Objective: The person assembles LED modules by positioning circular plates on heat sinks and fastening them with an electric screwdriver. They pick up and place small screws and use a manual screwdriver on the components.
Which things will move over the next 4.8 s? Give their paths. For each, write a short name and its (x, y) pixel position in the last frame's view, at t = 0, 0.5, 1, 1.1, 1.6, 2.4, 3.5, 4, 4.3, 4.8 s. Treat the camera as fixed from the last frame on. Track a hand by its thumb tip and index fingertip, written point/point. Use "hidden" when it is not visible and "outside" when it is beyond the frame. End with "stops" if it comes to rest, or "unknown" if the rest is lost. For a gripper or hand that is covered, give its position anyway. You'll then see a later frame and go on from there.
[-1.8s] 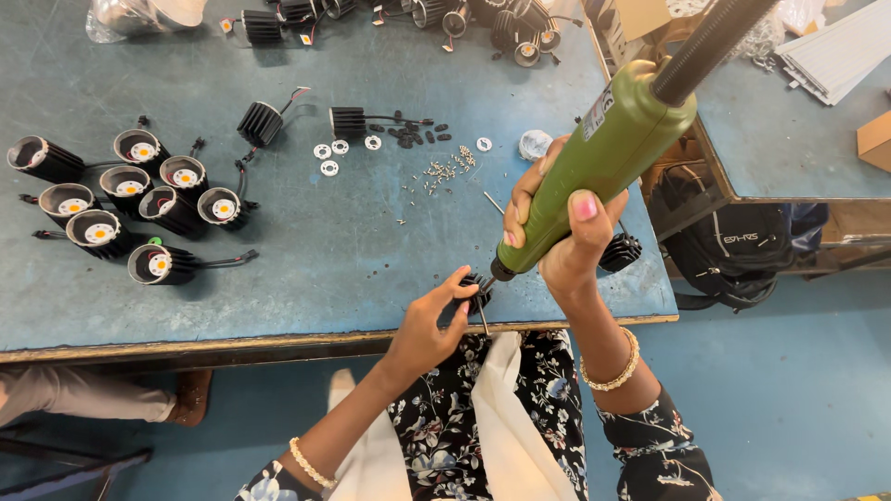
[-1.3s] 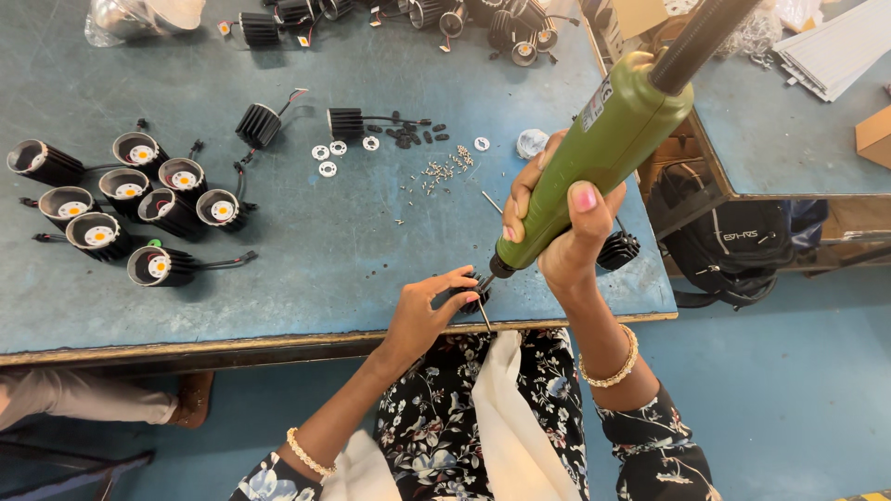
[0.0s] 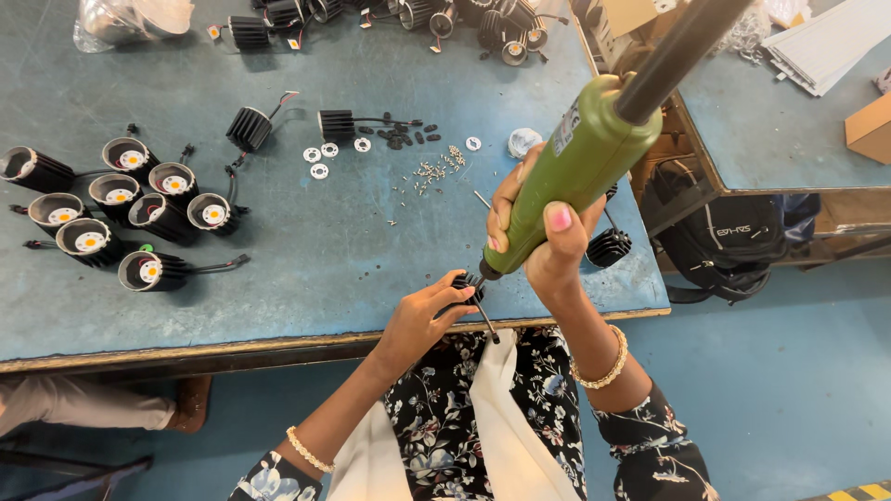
green electric screwdriver: (571, 175) (551, 167) (541, 165) (541, 165) (541, 165) (556, 153) (541, 165) (553, 174) (550, 161) (550, 151)
left hand: (470, 312)/(466, 293) (469, 310)/(467, 293) (470, 309)/(464, 289) (470, 309)/(464, 289) (468, 308)/(461, 291) (464, 299)/(464, 277) (467, 306)/(461, 284) (464, 308)/(463, 287) (465, 304)/(464, 281) (462, 292)/(460, 276)
right hand: (555, 205)/(526, 180) (541, 195)/(509, 178) (529, 196)/(498, 180) (529, 197)/(501, 176) (530, 196)/(502, 188) (556, 182)/(518, 163) (541, 189)/(508, 186) (552, 210)/(515, 187) (548, 190)/(513, 177) (557, 171)/(516, 162)

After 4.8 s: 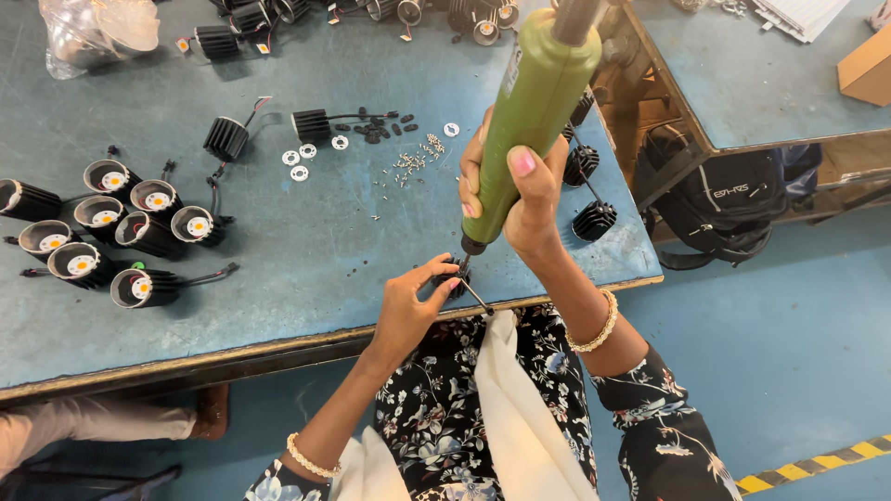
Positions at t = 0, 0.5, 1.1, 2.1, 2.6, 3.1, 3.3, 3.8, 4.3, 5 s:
green electric screwdriver: (523, 131) (525, 121) (544, 137) (615, 84) (631, 116) (635, 120) (646, 109) (626, 50) stops
small black cable clamp: hidden hidden hidden hidden hidden (402, 252) (437, 280) (445, 271) (492, 263) (472, 286)
left hand: (454, 282)/(452, 266) (458, 283)/(456, 267) (479, 310)/(477, 297) (456, 301)/(460, 297) (473, 277)/(469, 269) (414, 254)/(416, 245) (430, 272)/(440, 264) (444, 270)/(446, 259) (456, 293)/(451, 256) (459, 311)/(477, 301)
right hand: (522, 151)/(485, 145) (525, 143)/(489, 136) (544, 160)/(502, 149) (607, 98)/(572, 92) (619, 137)/(581, 126) (615, 148)/(577, 134) (620, 150)/(578, 111) (508, 283)/(510, 270) (498, 272)/(499, 258) (480, 292)/(479, 283)

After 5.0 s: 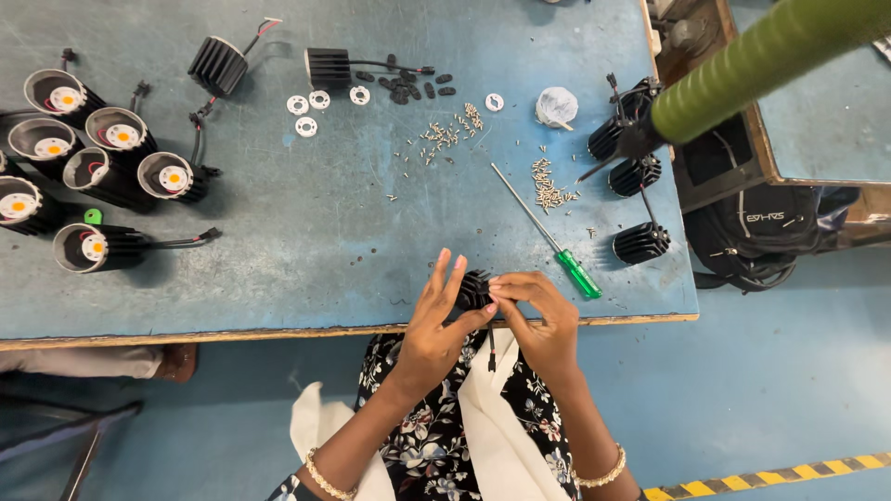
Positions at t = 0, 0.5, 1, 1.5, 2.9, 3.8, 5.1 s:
green electric screwdriver: (773, 58) (773, 58) (773, 58) (773, 58) (773, 58) (725, 28) (666, 241)
left hand: (470, 313)/(493, 307) (474, 306)/(475, 283) (479, 298)/(485, 281) (478, 289)/(482, 279) (480, 293)/(479, 285) (486, 294)/(484, 282) (478, 294)/(479, 285)
right hand: (497, 296)/(499, 287) (493, 306)/(491, 295) (497, 316)/(497, 303) (485, 326)/(489, 313) (490, 334)/(492, 323) (771, 9)/(724, 15) (802, 306)/(657, 227)

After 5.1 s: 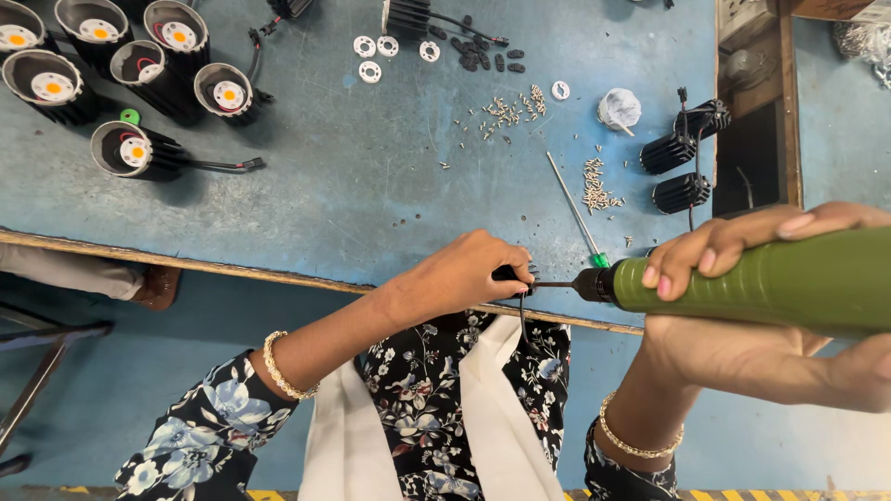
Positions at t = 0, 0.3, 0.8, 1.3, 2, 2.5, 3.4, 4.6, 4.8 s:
green electric screwdriver: (773, 283) (771, 281) (772, 281) (767, 265) (768, 260) (774, 259) (799, 252) (887, 122) outside
left hand: (520, 288)/(521, 279) (520, 292)/(526, 280) (516, 306)/(526, 281) (518, 306)/(526, 282) (514, 306)/(523, 283) (515, 306)/(525, 278) (517, 304)/(524, 278) stops
right hand: outside/(758, 265) outside/(758, 259) outside/(752, 264) outside/(743, 254) outside/(741, 250) outside/(741, 253) outside/(796, 242) (619, 239)/(625, 225) (627, 229)/(636, 219)

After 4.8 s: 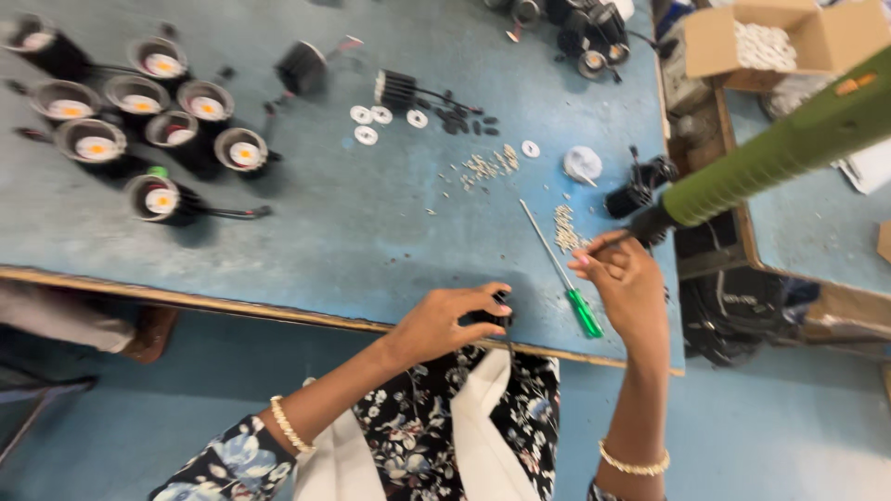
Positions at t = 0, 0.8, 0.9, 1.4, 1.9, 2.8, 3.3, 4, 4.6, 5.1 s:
green electric screwdriver: (787, 142) (730, 200) (727, 199) (732, 185) (742, 165) (831, 71) (852, 98) (791, 108) (765, 148) (786, 112)
right hand: (586, 258)/(593, 249) (578, 269)/(588, 249) (572, 270)/(583, 248) (563, 257)/(583, 228) (593, 240)/(615, 215) (590, 214)/(604, 206) (593, 211)/(614, 195) (560, 209)/(578, 199) (551, 246)/(564, 255) (575, 248)/(569, 249)

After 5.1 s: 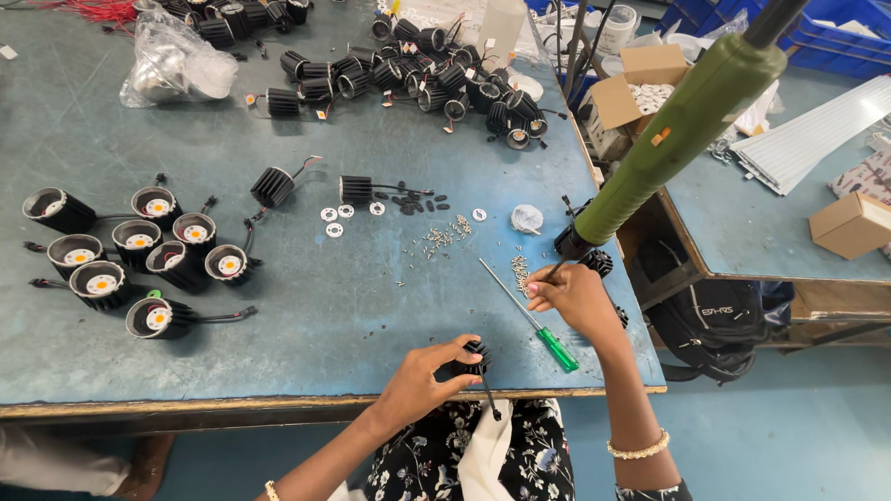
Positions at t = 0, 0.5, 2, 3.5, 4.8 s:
green electric screwdriver: (660, 142) (666, 171) (692, 145) (692, 147) (645, 273)
right hand: (534, 285)/(531, 287) (530, 294)/(523, 293) (568, 270)/(565, 269) (570, 296)/(607, 240) (653, 292)/(591, 273)

